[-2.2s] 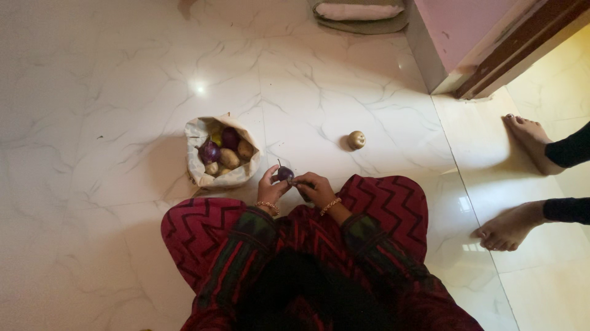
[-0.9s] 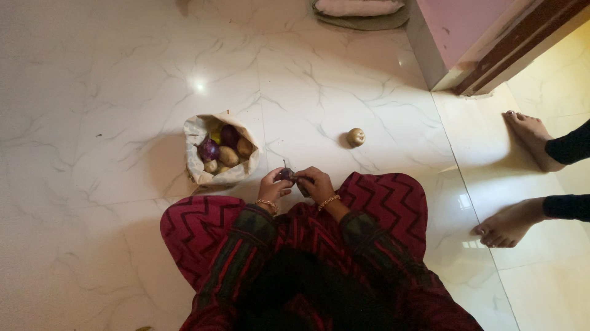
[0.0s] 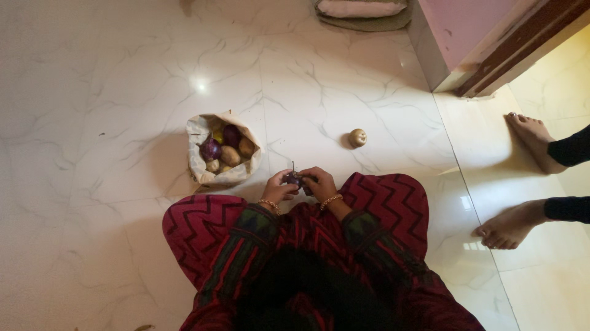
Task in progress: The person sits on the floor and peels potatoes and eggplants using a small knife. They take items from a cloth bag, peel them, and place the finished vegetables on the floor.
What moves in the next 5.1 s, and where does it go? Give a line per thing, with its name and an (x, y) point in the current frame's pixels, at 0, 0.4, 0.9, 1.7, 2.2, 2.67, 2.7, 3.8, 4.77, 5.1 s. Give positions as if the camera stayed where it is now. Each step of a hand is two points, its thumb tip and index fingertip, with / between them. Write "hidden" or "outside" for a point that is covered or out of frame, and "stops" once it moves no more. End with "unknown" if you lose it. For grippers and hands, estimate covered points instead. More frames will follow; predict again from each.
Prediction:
small purple eggplant: (292, 179) (301, 171) (302, 160) (293, 181) (298, 191) (291, 187) (293, 189) (300, 191) (287, 184) (296, 189)
small dark green patterned rag: (304, 185) (314, 189) (323, 181) (311, 184) (309, 188) (300, 188) (302, 189) (311, 194) (294, 188) (307, 190)
left hand: (296, 186)/(292, 171) (306, 177)/(301, 165) (304, 167)/(298, 151) (294, 186)/(292, 175) (300, 198)/(300, 182) (296, 193)/(294, 181) (297, 194)/(295, 181) (296, 195)/(299, 182) (290, 189)/(287, 179) (295, 195)/(294, 182)
right hand: (304, 179)/(301, 174) (314, 182)/(311, 177) (322, 175)/(319, 170) (309, 181)/(306, 176) (307, 183)/(304, 175) (303, 189)/(298, 181) (304, 188)/(300, 181) (307, 183)/(305, 180) (298, 192)/(295, 187) (304, 184)/(302, 180)

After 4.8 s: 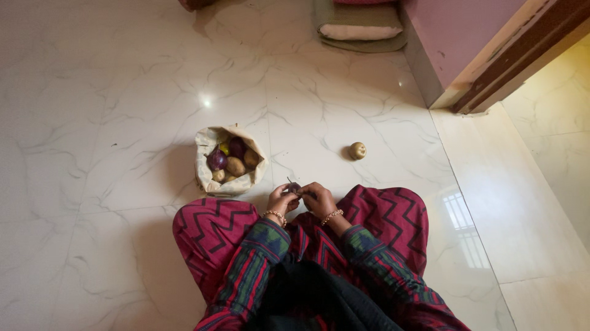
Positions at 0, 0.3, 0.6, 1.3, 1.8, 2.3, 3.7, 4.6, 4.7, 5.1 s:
small purple eggplant: (293, 189) (302, 194) (294, 188) (293, 187) (297, 189) (302, 193) (301, 195) (302, 187) (303, 185) (342, 150)
small dark green patterned rag: (301, 193) (313, 196) (305, 195) (303, 194) (308, 194) (313, 197) (312, 198) (310, 197) (311, 195) (328, 171)
left hand: (297, 194)/(293, 185) (301, 200)/(300, 188) (297, 195)/(294, 183) (296, 193)/(296, 183) (297, 195)/(296, 182) (300, 198)/(301, 186) (296, 195)/(301, 189) (299, 192)/(300, 185) (300, 192)/(301, 182) (244, 167)/(239, 155)
right hand: (304, 197)/(302, 193) (310, 190)/(308, 186) (305, 194)/(303, 190) (305, 195)/(302, 189) (307, 191)/(306, 186) (311, 189)/(309, 184) (309, 191)/(307, 187) (303, 195)/(304, 179) (306, 191)/(306, 176) (338, 159)/(340, 146)

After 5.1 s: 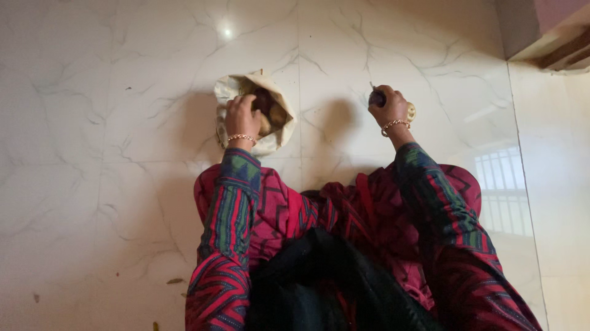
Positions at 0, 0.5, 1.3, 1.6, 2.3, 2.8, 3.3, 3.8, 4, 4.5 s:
plump purple eggplant: (234, 108) (238, 108) (308, 143) (323, 155) (321, 146) (331, 152) (327, 149) (317, 144) (325, 152) (317, 145)
small dark green patterned rag: (357, 121) (386, 88) (348, 138) (343, 147) (332, 153) (345, 144) (341, 141) (331, 152) (340, 143) (330, 149)
left hand: (262, 113)/(256, 99) (247, 117)/(236, 97) (303, 147)/(306, 131) (322, 156)/(323, 145) (318, 147)/(321, 143) (321, 151)/(327, 145) (321, 151)/(324, 143) (316, 149)/(316, 140) (317, 152)/(321, 143) (317, 149)/(317, 141)
right hand: (370, 107)/(375, 92) (388, 90)/(388, 87) (351, 133)/(350, 126) (345, 153)/(343, 147) (337, 156)/(334, 145) (343, 145)/(343, 137) (342, 144)/(341, 136) (333, 152)/(332, 143) (339, 145)/(340, 136) (332, 151)/(331, 142)

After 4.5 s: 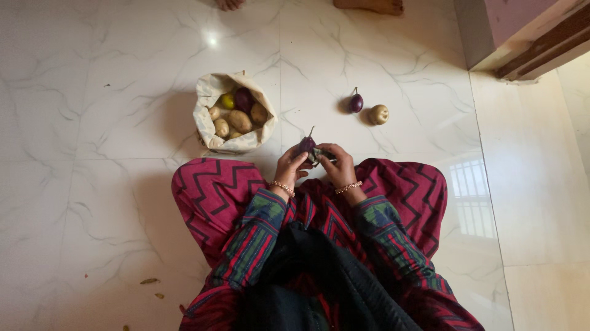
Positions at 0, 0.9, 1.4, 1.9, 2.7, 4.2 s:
plump purple eggplant: (306, 149) (318, 153) (320, 153) (313, 152) (306, 149) (315, 152)
small dark green patterned rag: (318, 154) (334, 146) (337, 147) (329, 146) (321, 151) (329, 149)
right hand: (320, 156)/(320, 147) (332, 149)/(332, 142) (335, 148)/(335, 142) (328, 148)/(329, 142) (322, 153)/(323, 148) (329, 150)/(329, 146)

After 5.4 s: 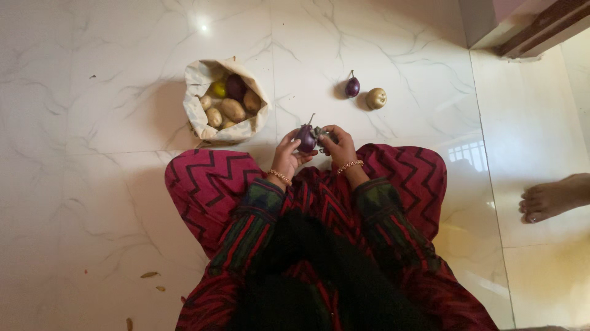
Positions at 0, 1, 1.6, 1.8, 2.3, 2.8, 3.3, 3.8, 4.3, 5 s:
plump purple eggplant: (306, 138) (307, 144) (304, 143) (301, 139) (304, 139) (303, 119) (332, 84) (347, 76) stops
small dark green patterned rag: (322, 137) (316, 139) (319, 136) (318, 139) (321, 142) (312, 154) (358, 129) (341, 133) (341, 134) (326, 143)
left hand: (297, 141)/(301, 132) (300, 144)/(303, 136) (299, 140)/(300, 136) (295, 139)/(298, 134) (295, 140)/(301, 137) (308, 123)/(299, 115) (335, 97)/(327, 78) (336, 82)/(344, 72) (325, 86)/(331, 67) (237, 97)/(220, 77)
right hand: (320, 138)/(320, 134) (317, 141)/(318, 136) (319, 139)/(319, 135) (317, 141)/(317, 138) (318, 146)/(319, 141) (315, 156)/(317, 149) (362, 130)/(362, 125) (345, 133)/(344, 131) (344, 133)/(343, 132) (329, 143)/(329, 141)

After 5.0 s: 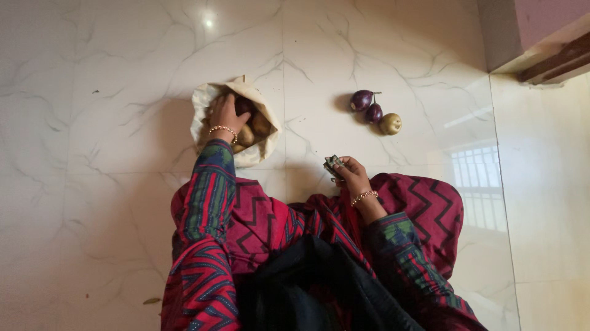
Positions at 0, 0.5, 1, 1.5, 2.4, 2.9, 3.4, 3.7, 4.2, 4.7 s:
plump purple eggplant: (242, 107) (247, 107) (255, 131) (313, 153) (323, 165) (318, 161) (315, 155) (318, 161) stops
small dark green patterned rag: (334, 165) (333, 162) (338, 158) (326, 162) (337, 154) (334, 159) (329, 163) (335, 159) stops
left hand: (248, 116)/(233, 96) (253, 118)/(242, 95) (243, 135)/(252, 122) (311, 161)/(308, 145) (317, 169)/(321, 155) (317, 168)/(317, 150) (316, 166)/(312, 148) (318, 168)/(316, 149) (322, 175)/(319, 149) (318, 173)/(319, 153)
right hand: (336, 165)/(336, 164) (335, 162)/(336, 160) (341, 158)/(342, 155) (326, 164)/(328, 158) (335, 156)/(337, 151) (332, 161)/(334, 156) (327, 165)/(330, 160) (333, 162)/(334, 157) stops

